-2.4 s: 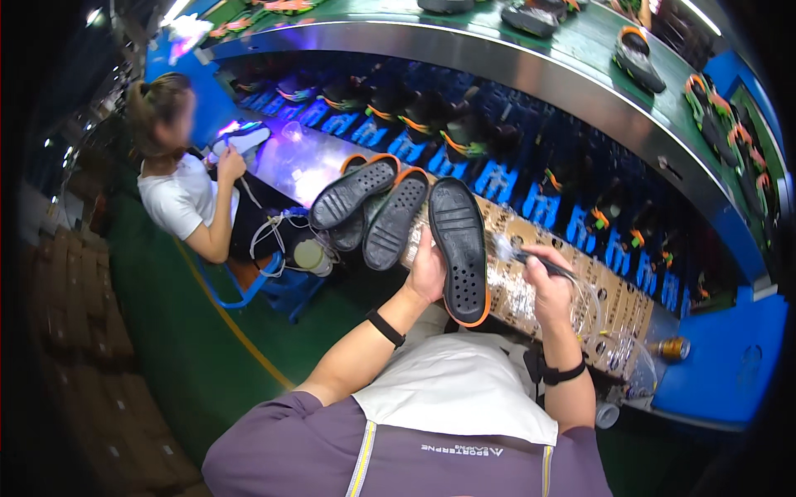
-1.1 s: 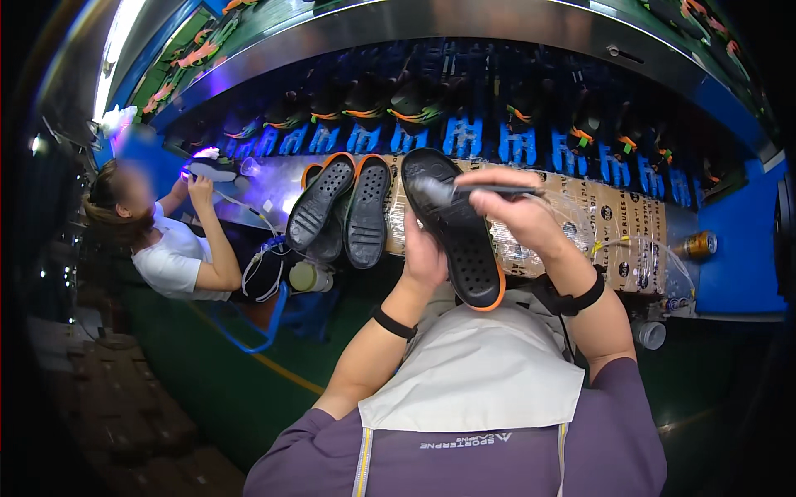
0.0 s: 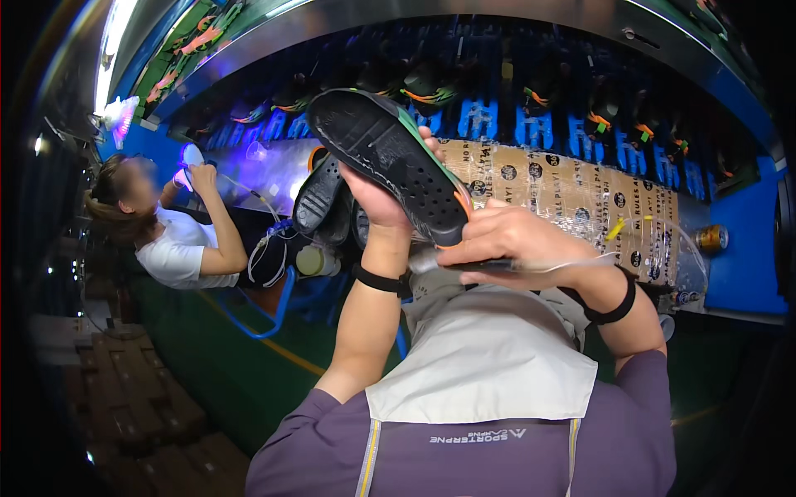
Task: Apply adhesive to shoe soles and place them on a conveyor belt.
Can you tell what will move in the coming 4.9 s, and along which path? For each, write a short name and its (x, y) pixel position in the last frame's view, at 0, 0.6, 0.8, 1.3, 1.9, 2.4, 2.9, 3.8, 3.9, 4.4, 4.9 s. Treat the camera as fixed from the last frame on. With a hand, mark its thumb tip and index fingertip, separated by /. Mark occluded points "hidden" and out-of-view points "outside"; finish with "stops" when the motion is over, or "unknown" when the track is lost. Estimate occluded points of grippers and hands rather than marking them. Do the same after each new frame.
glue brush with feed tube: (470, 263) (489, 235) (490, 225) (484, 205) (542, 178) (503, 165) (481, 221) (458, 172) (448, 213) (439, 212) (449, 225)
black shoe sole with orange and green rim: (392, 164) (426, 117) (473, 112) (497, 135) (420, 196) (468, 214) (448, 190) (444, 189) (435, 184) (403, 161) (384, 141)
left hand: (335, 150)/(407, 117) (350, 82)/(430, 65) (423, 55)/(483, 69) (524, 86)/(510, 132) (356, 186)/(415, 175) (441, 214)/(480, 206) (425, 194)/(467, 183) (402, 194)/(449, 175) (397, 194)/(446, 175) (372, 176)/(429, 154) (345, 154)/(412, 126)
right hand: (467, 279)/(443, 261) (482, 246)/(456, 224) (481, 232)/(458, 215) (484, 218)/(463, 199) (539, 181)/(533, 172) (491, 165)/(491, 163) (465, 225)/(462, 213) (447, 187)/(442, 168) (437, 214)/(428, 195) (440, 229)/(425, 211) (450, 264)/(428, 242)

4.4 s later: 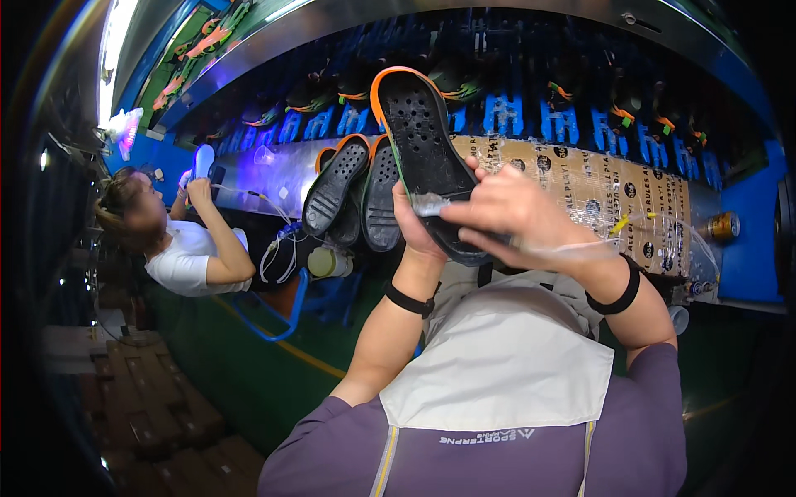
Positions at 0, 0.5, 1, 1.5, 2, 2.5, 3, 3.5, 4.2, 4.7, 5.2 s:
glue brush with feed tube: (470, 217) (484, 233) (502, 267) (508, 261) (513, 255) (498, 215) (532, 157) (542, 180) (555, 176) (549, 186) (548, 187)
black shoe sole with orange and green rim: (425, 162) (408, 140) (456, 121) (506, 151) (488, 158) (471, 170) (470, 172) (459, 167) (438, 186) outside outside
left hand: (393, 179)/(453, 153) (363, 156)/(436, 123) (390, 121)/(469, 116) (451, 125)/(485, 133) (447, 134)/(478, 144) (435, 165)/(485, 163) (435, 177)/(468, 161) (427, 173)/(455, 158) (398, 194)/(450, 179) (279, 2)/outside outside
right hand: (471, 236)/(455, 218) (485, 276)/(461, 253) (499, 282)/(473, 266) (503, 265)/(478, 251) (511, 262)/(489, 243) (496, 222)/(480, 201) (526, 163)/(520, 152) (535, 189)/(527, 178) (551, 182)/(552, 168) (547, 187)/(547, 170) (544, 191)/(544, 173)

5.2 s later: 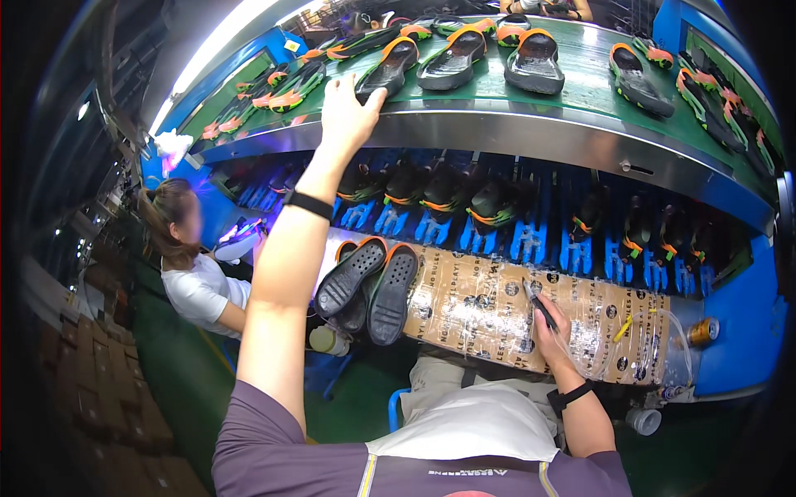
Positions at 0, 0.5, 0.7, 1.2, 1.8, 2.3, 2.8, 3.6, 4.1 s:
glue brush with feed tube: (542, 309) (540, 311) (541, 312) (539, 310) (559, 297) (485, 286) (471, 291) (463, 300) (456, 332)
black shoe sole with orange and green rim: (297, 86) (297, 86) (302, 82) (292, 110) (436, 290) (463, 311) (469, 312) (454, 317) (437, 305)
left hand: (375, 87)/(350, 73) (303, 97)/(294, 82) (297, 102)/(292, 94) (301, 115)/(288, 121) (425, 276)/(439, 266) (421, 291)/(461, 279) (429, 289)/(468, 277) (415, 292)/(459, 281) (396, 282)/(436, 268)
right hand: (538, 313)/(540, 297) (538, 317)/(541, 300) (537, 317)/(540, 299) (533, 313)/(537, 296) (550, 295)/(548, 288) (478, 286)/(475, 278) (466, 294)/(466, 283) (462, 305)/(456, 291) (453, 335)/(444, 322)

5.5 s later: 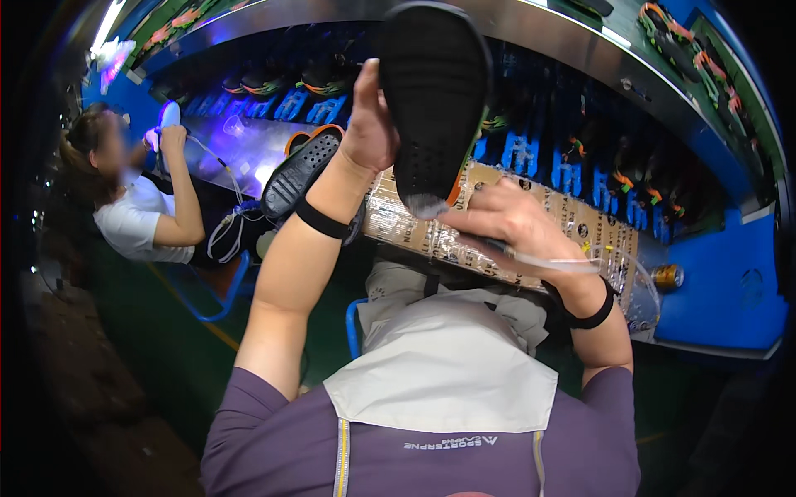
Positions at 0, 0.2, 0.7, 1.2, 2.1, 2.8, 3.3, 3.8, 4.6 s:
glue brush with feed tube: (475, 232) (478, 205) (479, 224) (509, 200) (467, 161) (457, 153) (429, 200) (427, 199) (436, 230)
black shoe sole with orange and green rim: (434, 109) (478, 116) (496, 152) (400, 135) (433, 208) (432, 195) (417, 188) (404, 173) (369, 132)
left hand: (361, 58)/(451, 65) (435, 54)/(489, 72) (525, 101)/(512, 145) (348, 112)/(397, 100) (401, 215)/(447, 208) (396, 202)/(444, 188) (379, 198)/(425, 181) (369, 191)/(411, 174) (329, 153)/(409, 147)
right hand: (467, 242)/(451, 221) (470, 235)/(453, 209) (474, 239)/(455, 217) (502, 208)/(493, 191) (449, 161)/(453, 154) (449, 154)/(453, 133) (421, 197)/(411, 179) (421, 208)/(412, 190) (434, 245)/(416, 227)

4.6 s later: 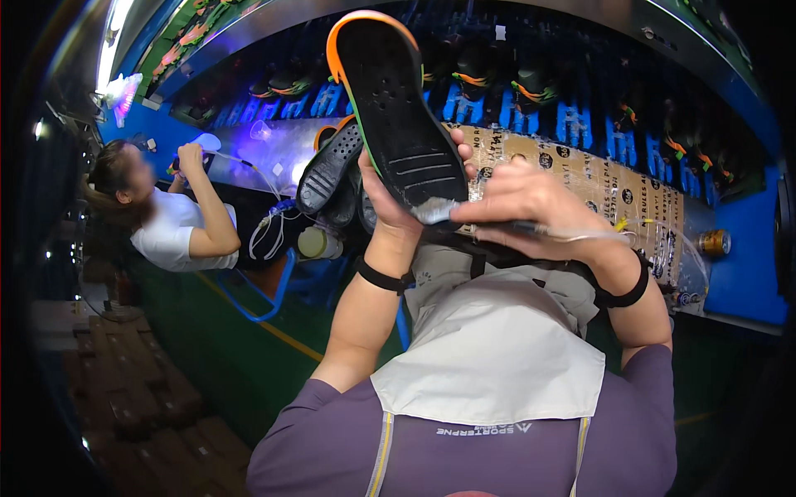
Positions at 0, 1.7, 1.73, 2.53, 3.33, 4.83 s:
glue brush with feed tube: (485, 220) (552, 197) (552, 208) (536, 181) (548, 183) (536, 190)
black shoe sole with orange and green rim: (398, 118) (482, 153) (481, 155) (450, 154) outside outside
left hand: (359, 146)/(445, 128) (433, 132)/(479, 141) (432, 133)/(479, 143) (410, 153)/(468, 150) outside outside/(234, 4)
right hand: (484, 236)/(464, 219) (548, 205)/(531, 183) (548, 209)/(531, 187) (533, 199)/(524, 168) (543, 188)/(544, 170) (537, 200)/(534, 183)

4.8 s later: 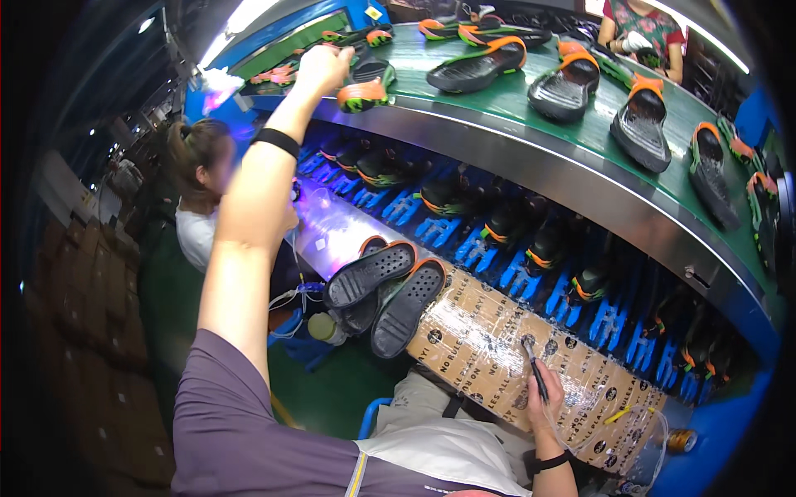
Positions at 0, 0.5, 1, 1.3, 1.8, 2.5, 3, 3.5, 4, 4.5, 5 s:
glue brush with feed tube: (536, 370) (542, 369) (529, 354) (495, 329) (487, 391) (467, 356) (460, 364) (450, 384) (464, 394) (476, 388) (498, 378)
black shoe sole with orange and green rim: (348, 43) (371, 160) (452, 332) (467, 351) (459, 332) (460, 355) (435, 327) (405, 295) (460, 287) (511, 311) (470, 275)
left hand: (361, 61)/(351, 72) (380, 168)/(379, 156) (414, 307)/(465, 304) (430, 317)/(484, 320) (427, 304)/(475, 305) (423, 318)/(473, 317) (398, 295)/(447, 289) (364, 268)/(439, 273) (408, 240)/(477, 237) (517, 265)/(527, 297) (433, 238)/(483, 249)
right hand: (532, 379)/(537, 363) (540, 372)/(544, 359) (525, 354)/(524, 341) (488, 333)/(487, 320) (481, 390)/(478, 375) (467, 359)/(462, 338) (451, 376)/(446, 356) (437, 397)/(428, 377) (455, 393)/(444, 372) (468, 392)/(455, 373) (492, 386)/(486, 369)

